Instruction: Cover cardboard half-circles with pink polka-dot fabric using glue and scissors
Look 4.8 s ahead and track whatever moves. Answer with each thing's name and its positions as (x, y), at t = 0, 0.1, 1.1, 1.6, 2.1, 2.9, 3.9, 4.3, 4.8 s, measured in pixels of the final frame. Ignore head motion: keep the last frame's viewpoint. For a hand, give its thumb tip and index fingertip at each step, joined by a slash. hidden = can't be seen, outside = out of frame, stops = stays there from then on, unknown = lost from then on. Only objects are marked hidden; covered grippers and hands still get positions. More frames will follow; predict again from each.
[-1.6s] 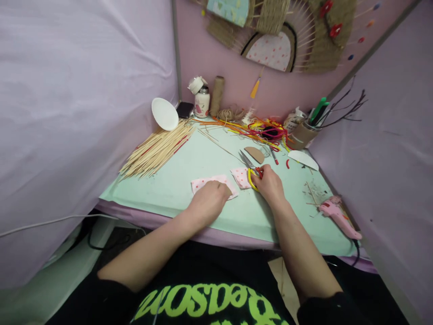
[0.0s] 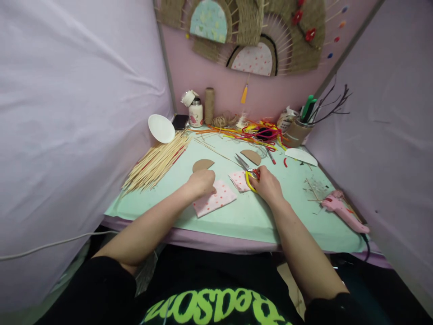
scissors with red and yellow handles: (248, 172) (248, 171) (242, 172) hidden hidden (263, 185) stops
pink polka-dot fabric piece: (214, 199) (215, 198) (210, 156) (225, 165) (226, 168) (208, 155) (207, 159) (211, 157) (212, 160)
left hand: (214, 192)/(210, 184) (215, 192)/(211, 186) (207, 150)/(211, 149) (220, 153)/(219, 155) unknown
right hand: (251, 175)/(256, 173) (251, 175)/(256, 173) (248, 175)/(253, 172) (233, 150)/(232, 155) (231, 154)/(233, 159) (224, 165)/(224, 166) (213, 177)/(217, 179) (237, 153)/(237, 154) (224, 162)/(225, 166)

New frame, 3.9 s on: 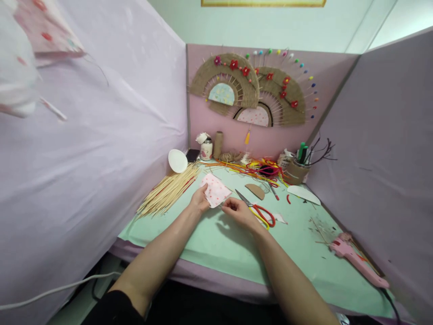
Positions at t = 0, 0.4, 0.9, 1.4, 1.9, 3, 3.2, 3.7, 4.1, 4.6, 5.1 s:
scissors with red and yellow handles: (256, 210) (256, 210) (256, 210) (256, 210) (256, 210) (256, 210) (256, 210) (258, 210) (256, 204) (238, 209) (235, 213)
pink polka-dot fabric piece: (216, 190) (220, 189) (221, 192) (220, 190) (231, 204) (234, 210) (221, 189) (209, 183) (207, 182) (197, 176) (200, 176)
left hand: (208, 183)/(214, 181) (213, 182)/(219, 181) (217, 181)/(219, 181) (216, 180)/(217, 181) (230, 192)/(232, 195) (235, 205)/(235, 201) (221, 187)/(221, 183) (208, 179)/(209, 174) (205, 178)/(207, 174) (195, 172)/(196, 168) (197, 172)/(196, 168)
right hand: (221, 208)/(225, 211) (243, 188)/(243, 188) (232, 194)/(233, 198) (230, 195)/(231, 196) (237, 191)/(236, 193) (246, 187)/(243, 191) (253, 190)/(250, 192) (258, 218)/(260, 216) (255, 206)/(260, 211) (253, 208)/(229, 213) (250, 208)/(225, 222)

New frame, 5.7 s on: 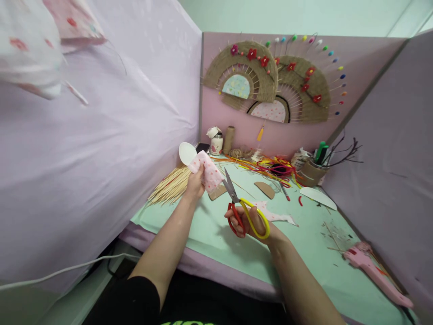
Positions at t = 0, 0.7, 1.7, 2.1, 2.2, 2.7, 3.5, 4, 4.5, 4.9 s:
pink polka-dot fabric piece: (208, 170) (207, 171) (206, 171) (211, 173) (212, 174) (217, 178) (216, 177) (220, 180) (225, 182) (226, 182)
left hand: (204, 161)/(203, 161) (202, 162)/(203, 163) (200, 161)/(202, 162) (206, 164)/(209, 165) (208, 165)/(211, 166) (215, 167)/(215, 169) (214, 168)/(215, 169) (220, 171)/(221, 174) (225, 174)/(225, 179) (225, 174)/(226, 177)
right hand: (253, 206)/(227, 217) (250, 206)/(220, 216) (245, 209)/(221, 221) (249, 208)/(219, 220) (249, 208)/(218, 219) (252, 205)/(223, 216) (247, 204)/(227, 218) (254, 203)/(224, 216) (256, 202)/(229, 211) (251, 200)/(234, 213)

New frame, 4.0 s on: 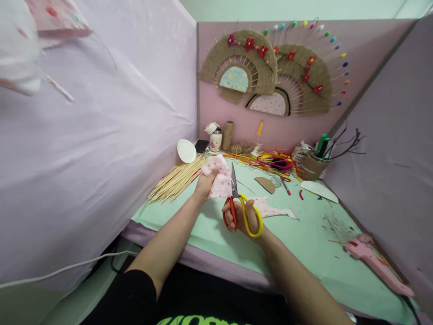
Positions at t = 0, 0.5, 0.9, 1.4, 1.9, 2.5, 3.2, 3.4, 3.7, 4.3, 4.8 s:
scissors with red and yellow handles: (238, 202) (245, 200) (245, 198) (248, 198) (252, 197) (258, 194) (269, 195) (268, 197) (278, 200) stops
pink polka-dot fabric piece: (219, 176) (224, 178) (225, 179) (224, 179) (226, 182) (230, 183) (226, 184) (227, 182) (235, 191) (247, 201) (251, 195)
left hand: (219, 167)/(220, 170) (224, 170)/(225, 175) (224, 170)/(225, 173) (225, 171)/(225, 176) (228, 175)/(228, 180) (231, 179)/(232, 182) (229, 175)/(228, 176) (227, 174)/(228, 174) (235, 182)/(238, 183) (243, 206)/(247, 199) (241, 192)/(240, 190)
right hand: (253, 199)/(224, 212) (256, 197)/(229, 207) (251, 195)/(234, 209) (256, 195)/(231, 207) (258, 193)/(233, 207) (264, 190)/(241, 204) (265, 198)/(273, 199) (267, 200)/(272, 200) (255, 186)/(254, 185) (263, 183)/(263, 185) (272, 181)/(273, 186)

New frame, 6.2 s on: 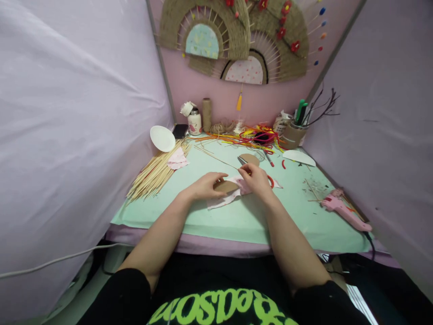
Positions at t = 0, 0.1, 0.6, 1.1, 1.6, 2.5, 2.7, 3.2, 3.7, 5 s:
brown cardboard half-circle: (226, 187) (225, 190) (216, 190) (216, 190) (214, 189) (216, 190) (216, 191) (217, 191) (216, 190) (212, 191)
pink polka-dot fabric piece: (224, 197) (225, 198) (224, 196) (215, 194) (218, 194) (220, 195) (220, 195) (219, 195) (219, 194) (213, 196)
left hand: (226, 194)/(229, 175) (226, 200)/(229, 180) (211, 186)/(212, 184) (203, 176)/(204, 172) (213, 193)/(218, 180) (215, 196)/(220, 180) (214, 196)/(219, 181) (216, 197)/(220, 182) (212, 187)/(215, 176) (208, 190)/(212, 187)
right hand: (240, 170)/(239, 172) (239, 171)/(239, 173) (240, 181)/(238, 179) (238, 180)/(235, 176) (230, 198)/(228, 184) (229, 198)/(227, 184) (229, 199)/(227, 184) (229, 199)/(227, 184) (236, 180)/(231, 176) (223, 194)/(219, 192)

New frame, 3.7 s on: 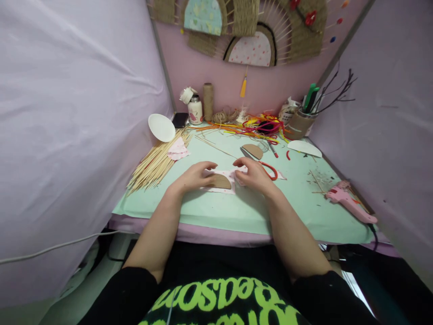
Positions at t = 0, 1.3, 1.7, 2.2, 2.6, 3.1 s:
left hand: (213, 178)/(217, 167) (209, 181)/(213, 178) (210, 180)/(213, 178) (212, 181)/(213, 178) (215, 185)/(214, 174) (214, 188)/(215, 170)
right hand: (238, 172)/(233, 167) (224, 185)/(220, 183) (225, 175)/(223, 170) (302, 164)/(301, 158) unknown

